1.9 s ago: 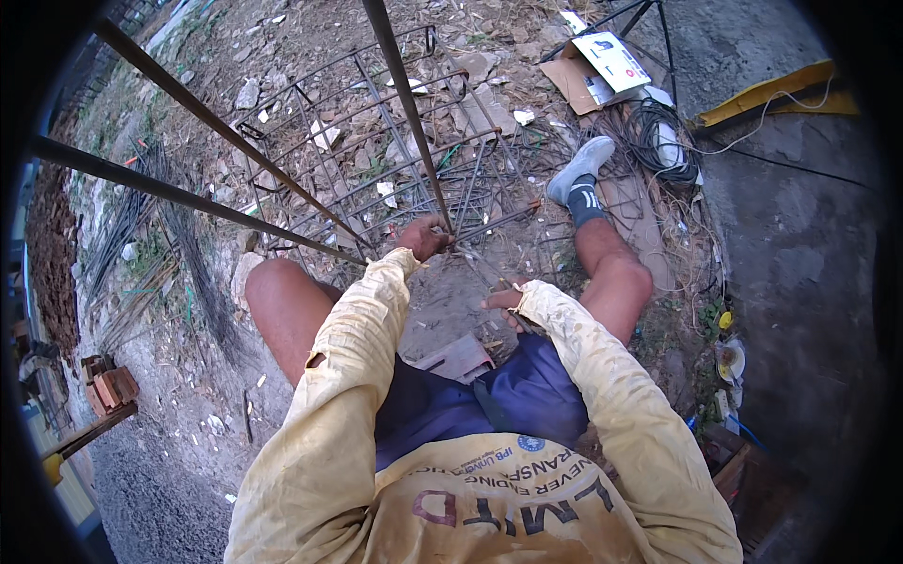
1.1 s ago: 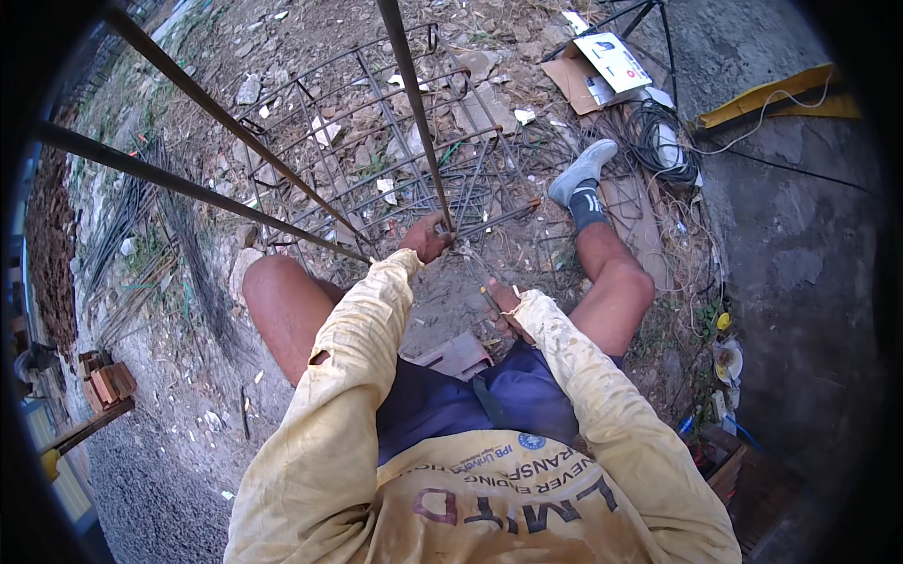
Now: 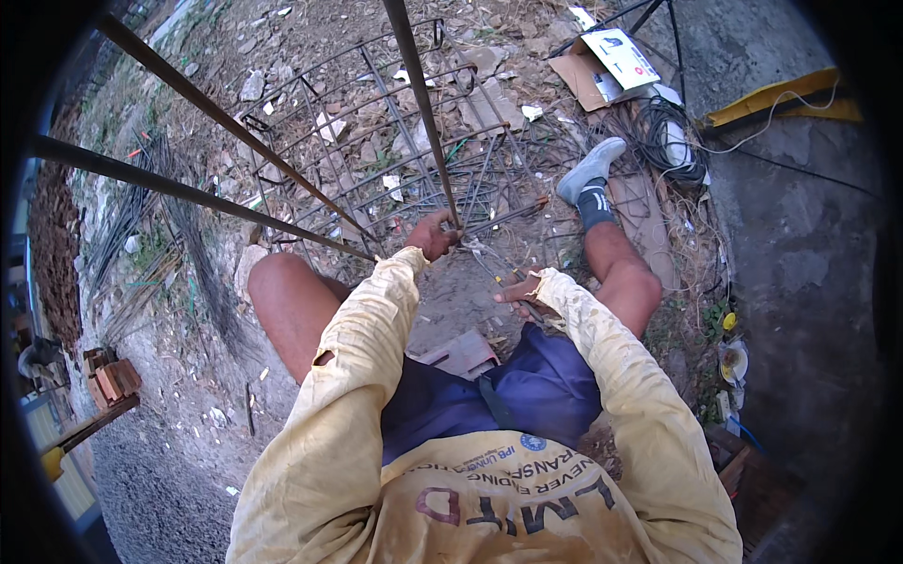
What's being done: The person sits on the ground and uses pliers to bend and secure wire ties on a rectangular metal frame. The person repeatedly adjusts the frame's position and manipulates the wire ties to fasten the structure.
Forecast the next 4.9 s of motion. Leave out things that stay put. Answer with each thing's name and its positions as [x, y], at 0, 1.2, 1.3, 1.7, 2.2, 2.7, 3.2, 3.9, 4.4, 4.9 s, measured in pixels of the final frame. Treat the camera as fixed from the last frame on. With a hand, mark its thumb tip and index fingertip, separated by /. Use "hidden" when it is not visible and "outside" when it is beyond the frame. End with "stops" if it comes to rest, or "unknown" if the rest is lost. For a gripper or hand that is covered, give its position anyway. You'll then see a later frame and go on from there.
metal pliers: [491, 265] [496, 270] [493, 271] [493, 272] [493, 259] [488, 262] [497, 266] [497, 272] [504, 271] [509, 274]
left hand: [461, 234]/[457, 228] [461, 236]/[455, 229] [460, 236]/[454, 229] [459, 236]/[452, 230] [460, 235]/[456, 229] [440, 222]/[438, 221] [474, 253]/[495, 256] [477, 279]/[490, 310] [510, 293]/[524, 321] [532, 324]/[527, 336]
right hand: [495, 297]/[507, 290] [507, 275]/[509, 302] [507, 275]/[510, 303] [509, 274]/[508, 300] [513, 299]/[525, 262] [507, 275]/[507, 289] [506, 275]/[518, 286] [495, 297]/[521, 303] [510, 285]/[526, 260] [518, 268]/[516, 295]

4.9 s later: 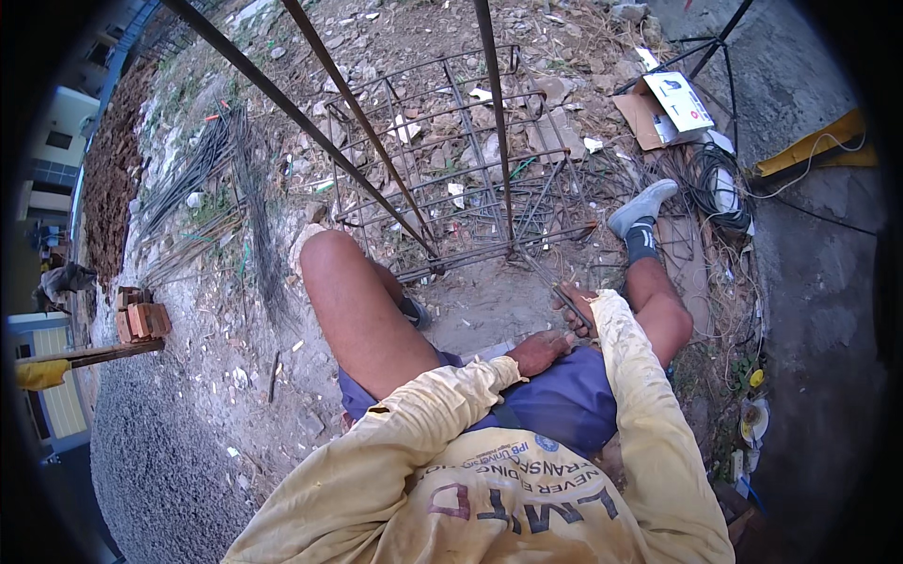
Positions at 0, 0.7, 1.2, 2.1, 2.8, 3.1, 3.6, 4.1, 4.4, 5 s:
rusty rebar cage frame: [440, 161] [440, 161] [440, 161] [440, 161] [440, 161] [460, 153] [470, 151] [426, 183] [396, 205] [323, 181]
metal pliers: [555, 290] [625, 298] [662, 300] [737, 309] [645, 273] [645, 256] [646, 246] [607, 258] [580, 258] [516, 259]
left hand: [569, 338]/[562, 351] [482, 266]/[487, 284] [487, 240]/[497, 263] [518, 296]/[519, 313] [549, 234]/[539, 236] [574, 231]/[559, 219] [575, 237]/[547, 250] [464, 314]/[434, 319] [382, 331]/[366, 339] [214, 285]/[224, 298]
right hand: [564, 285]/[559, 312] [645, 312]/[657, 307] [664, 320]/[677, 321] [760, 305]/[754, 267] [660, 246]/[646, 244] [653, 233]/[639, 233] [660, 221]/[644, 220] [616, 220]/[602, 221] [583, 218]/[574, 220] [516, 210]/[509, 217]

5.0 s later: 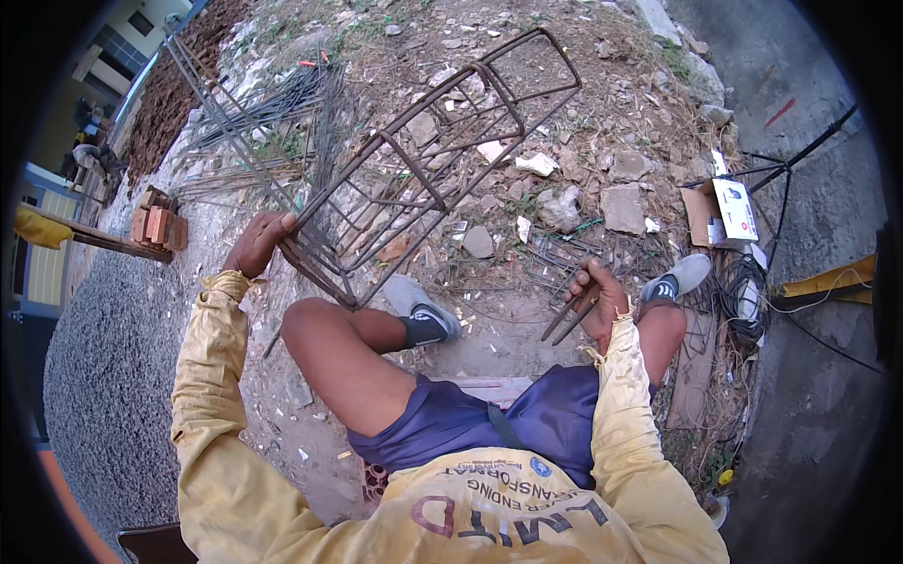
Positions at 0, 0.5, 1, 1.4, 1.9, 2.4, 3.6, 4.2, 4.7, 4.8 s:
rusty rebar cage frame: [423, 166] [365, 134] [377, 142] [383, 140] [380, 139] [396, 150] stops
metal pliers: [578, 302] [592, 295] [586, 299] [573, 300] [522, 280] [459, 229] [439, 223] [453, 229] [435, 218] [447, 218]
left hand: [289, 216]/[287, 235] [224, 192]/[238, 211] [241, 209]/[255, 224] [316, 195]/[300, 186] [399, 202]/[382, 202] [408, 222]/[394, 209] [381, 181]/[390, 206] [389, 160]/[386, 194] [386, 223]/[389, 210] [393, 220]/[387, 219]
right hand: [594, 260]/[584, 264] [620, 252]/[607, 254] [605, 257]/[593, 259] [579, 256]/[574, 257] [499, 247]/[503, 253] [445, 234]/[448, 228] [448, 230]/[447, 220] [447, 238]/[428, 212] [422, 225]/[424, 213] [428, 224]/[429, 212]

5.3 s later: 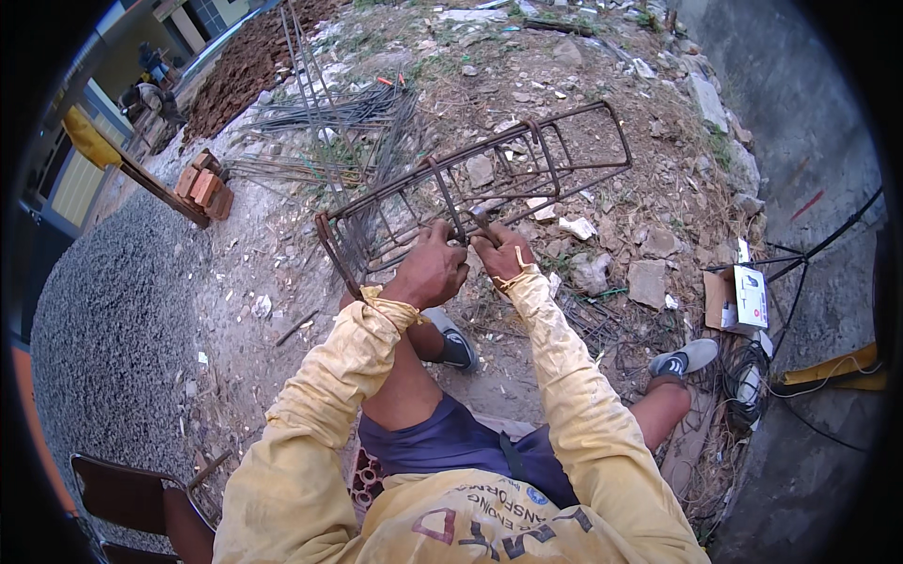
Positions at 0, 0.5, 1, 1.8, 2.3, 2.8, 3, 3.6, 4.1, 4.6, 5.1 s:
rusty rebar cage frame: [468, 186] [471, 187] [472, 188] [480, 187] [480, 187] [481, 184] [480, 185] [487, 177] stops
metal pliers: [490, 235] [503, 263] [514, 247] [517, 260] [519, 248] [518, 247] [517, 246] [519, 243] [511, 241] [501, 235] [502, 229]
left hand: [464, 268]/[459, 259] [473, 263]/[463, 261] [476, 262]/[467, 254] [482, 263]/[462, 259] [481, 254]/[455, 234] [478, 253]/[463, 241] [476, 252]/[460, 241] [484, 250]/[470, 249] [489, 248]/[475, 249] [481, 239]/[469, 247] [481, 242]/[469, 247]
right hand: [477, 242]/[477, 237] [476, 253]/[483, 256] [491, 242]/[492, 239] [494, 250]/[496, 250] [497, 252]/[500, 252] [498, 252]/[502, 253] [496, 253]/[498, 255] [501, 249]/[506, 250] [503, 240]/[512, 239] [492, 238]/[509, 236] [488, 233]/[503, 234]

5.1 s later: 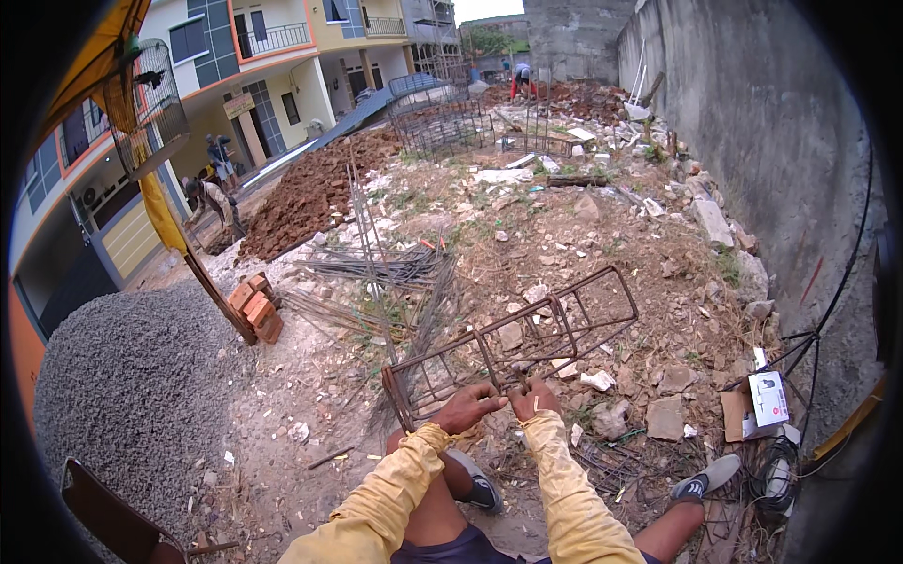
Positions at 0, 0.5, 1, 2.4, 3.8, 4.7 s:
metal pliers: [525, 389] [534, 404] [527, 433] [518, 420] [520, 454] [518, 463]
left hand: [506, 401]/[496, 405] [516, 420]/[509, 408] [512, 421]/[510, 408] [488, 381]/[495, 389] [505, 361]/[509, 369] [499, 421]/[508, 391]
right hand: [513, 393]/[526, 393] [511, 397]/[521, 401] [510, 405]/[513, 416] [512, 401]/[509, 407] [536, 413]/[527, 417] [523, 422]/[516, 428]

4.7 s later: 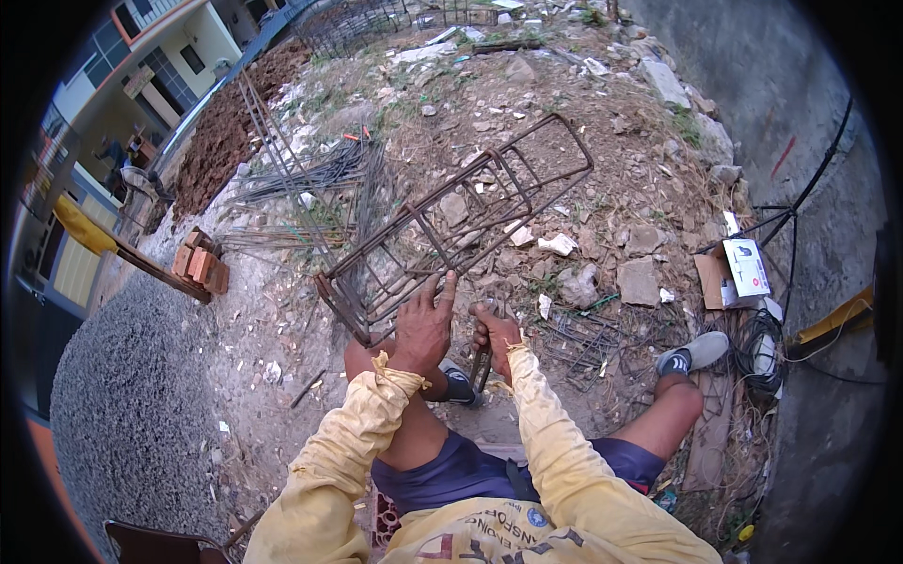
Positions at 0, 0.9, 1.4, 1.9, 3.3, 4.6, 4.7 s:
metal pliers: [484, 352] [518, 336] [485, 351] [477, 347] [529, 260] [502, 223] [516, 252]
left hand: [449, 311]/[451, 275] [452, 268]/[456, 261] [458, 277]/[459, 265] [462, 273]/[461, 263] stops
right hand: [478, 306]/[472, 313] [489, 302]/[496, 308] [465, 318]/[466, 324] [457, 314]/[460, 322] [516, 272]/[524, 269] [494, 222]/[497, 209] [503, 249]/[506, 238]

